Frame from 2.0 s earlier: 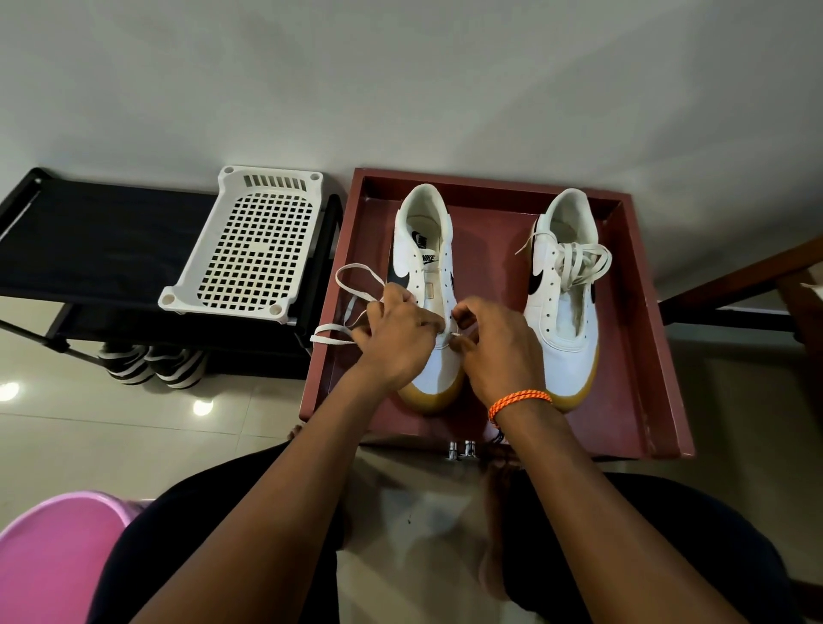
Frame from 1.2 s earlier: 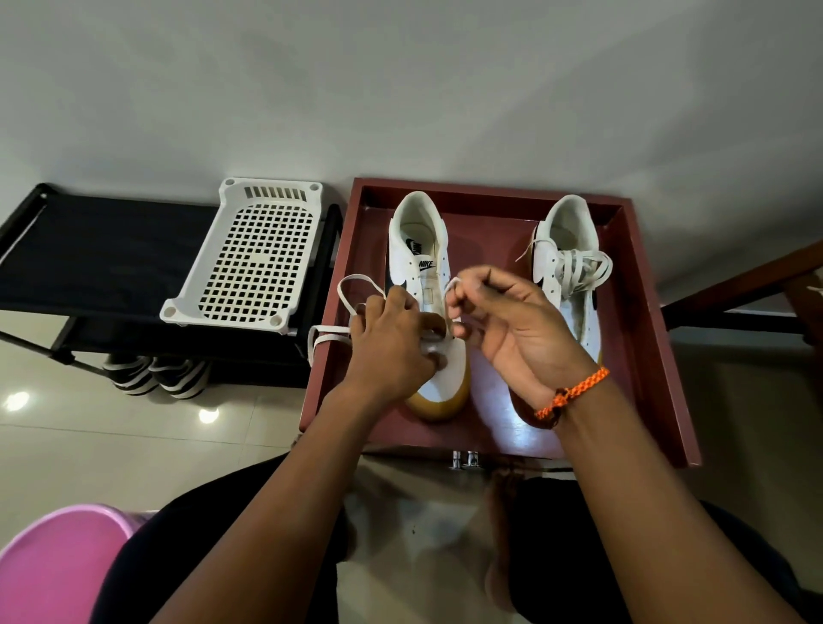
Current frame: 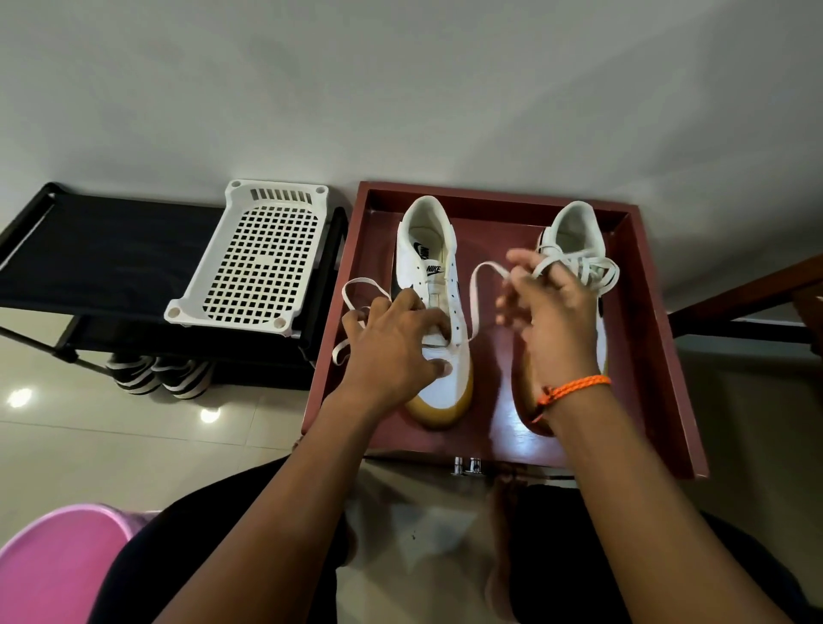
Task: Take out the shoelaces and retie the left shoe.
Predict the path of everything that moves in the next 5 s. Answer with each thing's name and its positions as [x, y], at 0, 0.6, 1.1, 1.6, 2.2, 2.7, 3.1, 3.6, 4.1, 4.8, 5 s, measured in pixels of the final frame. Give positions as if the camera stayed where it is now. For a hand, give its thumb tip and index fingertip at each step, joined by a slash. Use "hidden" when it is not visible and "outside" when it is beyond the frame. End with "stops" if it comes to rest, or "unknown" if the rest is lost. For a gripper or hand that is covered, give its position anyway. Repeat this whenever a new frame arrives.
white shoelace: [472, 309] [460, 317] [457, 279] [454, 294] [468, 299] [443, 327] [447, 333] [448, 333] [435, 335] [447, 374] [460, 411]
left hand: [453, 365]/[446, 328] [455, 367]/[430, 322] [455, 367]/[432, 324] [456, 367]/[430, 320] [453, 365]/[410, 321] [416, 337]/[401, 349] [386, 337]/[380, 354] [421, 331]/[402, 354] [417, 319]/[416, 357] [424, 260]/[469, 287] [436, 207]/[506, 240]
right hand: [514, 272]/[511, 259] [459, 302]/[462, 317] [460, 309]/[469, 326] [451, 308]/[460, 330] [495, 296]/[498, 311] [434, 358]/[439, 327] [461, 338]/[466, 348] [464, 336]/[468, 344] [454, 324]/[451, 352] [518, 247]/[492, 310] [577, 166]/[523, 264]

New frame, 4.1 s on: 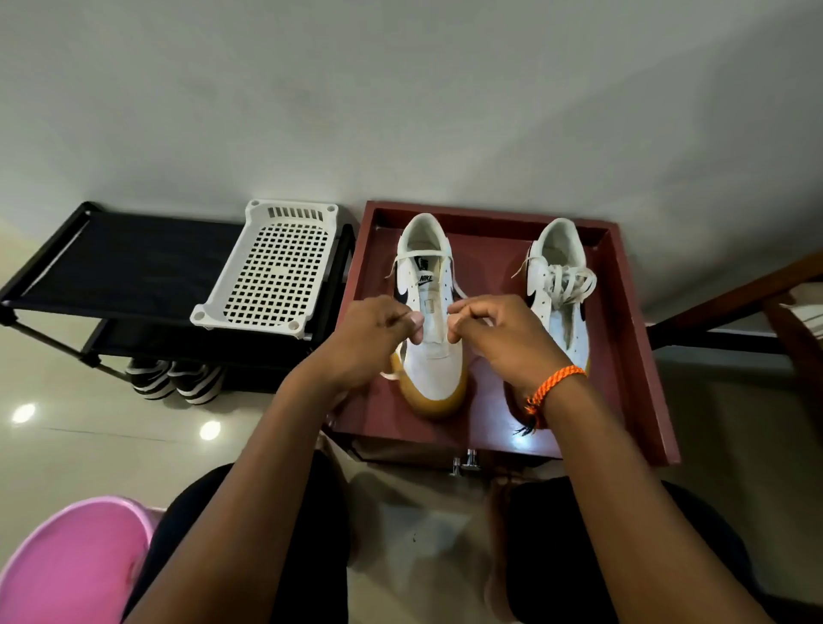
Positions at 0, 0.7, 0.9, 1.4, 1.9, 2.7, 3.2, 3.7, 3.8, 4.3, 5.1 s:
white shoelace: [435, 328] [441, 332] [448, 343] [529, 313] [470, 353] [432, 352] [436, 351] [477, 371] [488, 383] [495, 316] hidden
left hand: [419, 314]/[418, 347] [424, 247]/[458, 268] [432, 203]/[478, 226] [389, 65]/[452, 165] [395, 326]/[395, 351] [383, 337]/[377, 339] [406, 334]/[403, 345] [391, 333]/[405, 350] [401, 321]/[415, 347] [466, 109]/[523, 163] unknown
right hand: [452, 320]/[449, 343] [492, 237]/[472, 279] [519, 177]/[486, 237] [678, 22]/[620, 100] [515, 283]/[502, 305] [461, 347]/[478, 340] [447, 342]/[459, 359] [469, 333]/[462, 359] [472, 321]/[464, 350] [548, 122]/[499, 168] unknown

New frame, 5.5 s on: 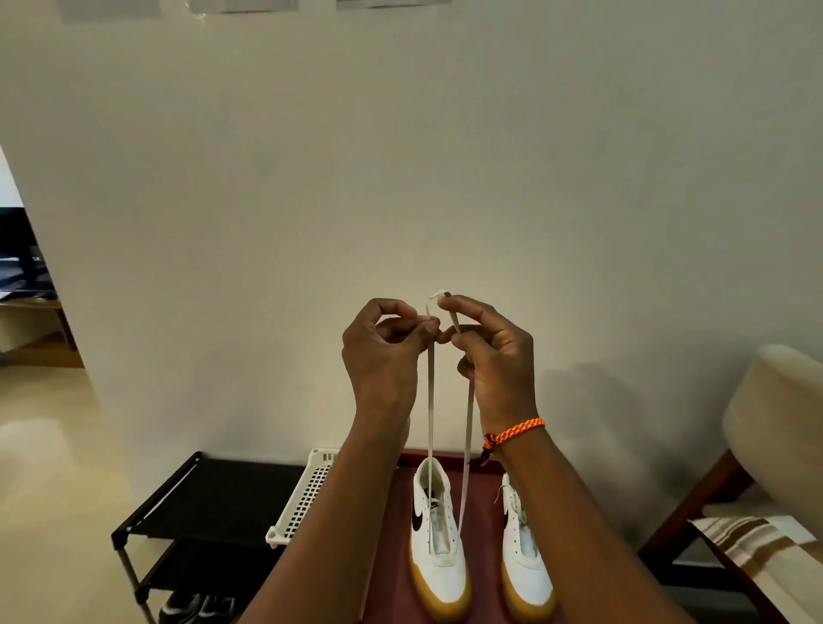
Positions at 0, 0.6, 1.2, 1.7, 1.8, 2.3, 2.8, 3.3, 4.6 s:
white shoelace: [450, 412] [444, 539] [447, 549] [417, 577] [417, 572] [450, 486] [450, 429] [451, 391] [447, 446]
left hand: [430, 327]/[413, 314] [411, 442]/[403, 440] [434, 547]/[423, 552] [411, 544]/[409, 558] [413, 531]/[413, 555] [427, 432]/[440, 444] [437, 349]/[450, 355] [436, 287]/[449, 285] [412, 331]/[412, 325]
right hand: [461, 336]/[449, 302] [471, 453]/[456, 446] [460, 555]/[456, 546] [453, 555]/[459, 566] [457, 551]/[456, 566] [454, 440]/[445, 454] [465, 349]/[452, 361] [460, 306]/[452, 297] [458, 340]/[460, 329]

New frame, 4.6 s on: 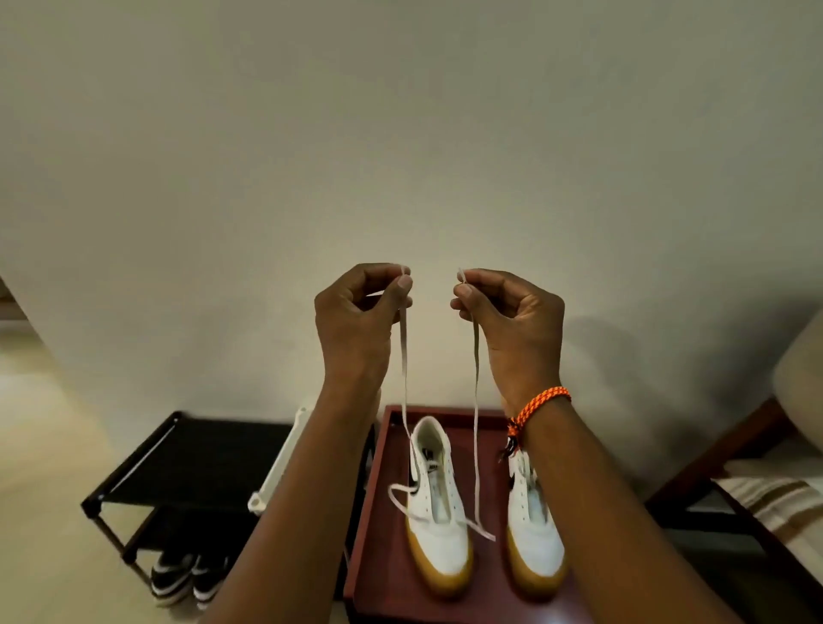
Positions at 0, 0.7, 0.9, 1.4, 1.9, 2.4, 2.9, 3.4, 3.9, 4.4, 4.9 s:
white shoelace: [450, 431] [439, 524] [439, 528] [430, 521] [430, 519] [420, 501] [429, 517] [412, 495] [414, 518] [400, 514] [406, 521]
left hand: [402, 280]/[402, 272] [403, 492]/[404, 491] [409, 491]/[404, 474] [418, 515]/[420, 517] [433, 510]/[421, 513] [405, 461]/[413, 462] [434, 509]/[420, 528] [395, 446]/[401, 455] [423, 488]/[421, 504] [388, 452]/[390, 459] [414, 475]/[412, 499]
right hand: [466, 291]/[468, 277] [462, 500]/[458, 499] [457, 505]/[456, 508] [438, 518]/[434, 519] [440, 516]/[440, 514] [437, 522]/[442, 520] stops

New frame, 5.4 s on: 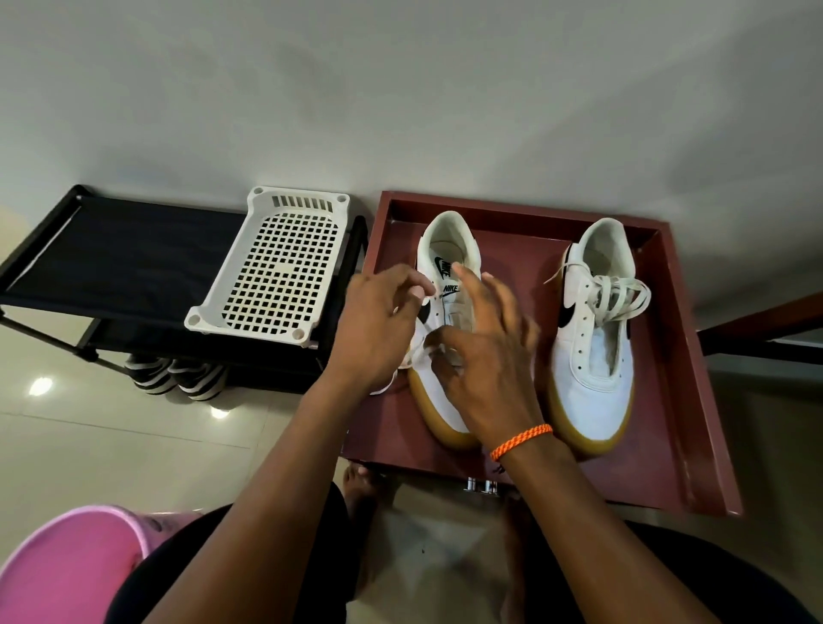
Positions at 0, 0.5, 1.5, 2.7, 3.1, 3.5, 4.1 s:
white shoelace: [414, 350] [445, 303] [431, 318] [384, 333] [376, 345] [378, 346] [387, 349]
left hand: [415, 291]/[432, 292] [413, 265]/[442, 268] [411, 303]/[418, 283] [447, 349]/[447, 350] [467, 335]/[464, 338] [459, 335]/[460, 344] [451, 347]/[464, 352]
right hand: [432, 353]/[431, 351] [569, 268]/[556, 263] [550, 279]/[545, 278] [482, 344]/[485, 314] [476, 361]/[482, 316] [469, 369]/[477, 322] [469, 364]/[486, 348]

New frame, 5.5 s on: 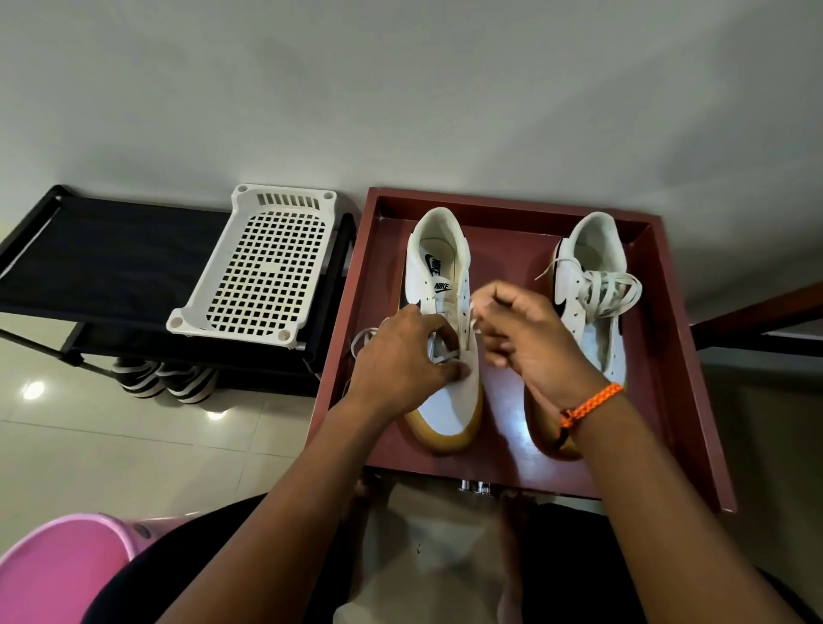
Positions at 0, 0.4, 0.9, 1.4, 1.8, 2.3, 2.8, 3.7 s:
white shoelace: [463, 340] [471, 344] [497, 307] [463, 349] [491, 320] [493, 329] [457, 347] [433, 349]
left hand: [472, 366]/[452, 345] [472, 370]/[451, 347] [472, 370]/[451, 346] [473, 368]/[452, 347] [472, 364]/[449, 341] [446, 325]/[439, 305] [432, 340]/[430, 285] [404, 321]/[416, 327]
right hand: [477, 304]/[479, 316] [478, 313]/[490, 335] [545, 247]/[553, 274] [466, 334]/[476, 355] [502, 274]/[510, 303] [512, 366]/[499, 360] [474, 318]/[465, 308] [445, 335]/[447, 349]

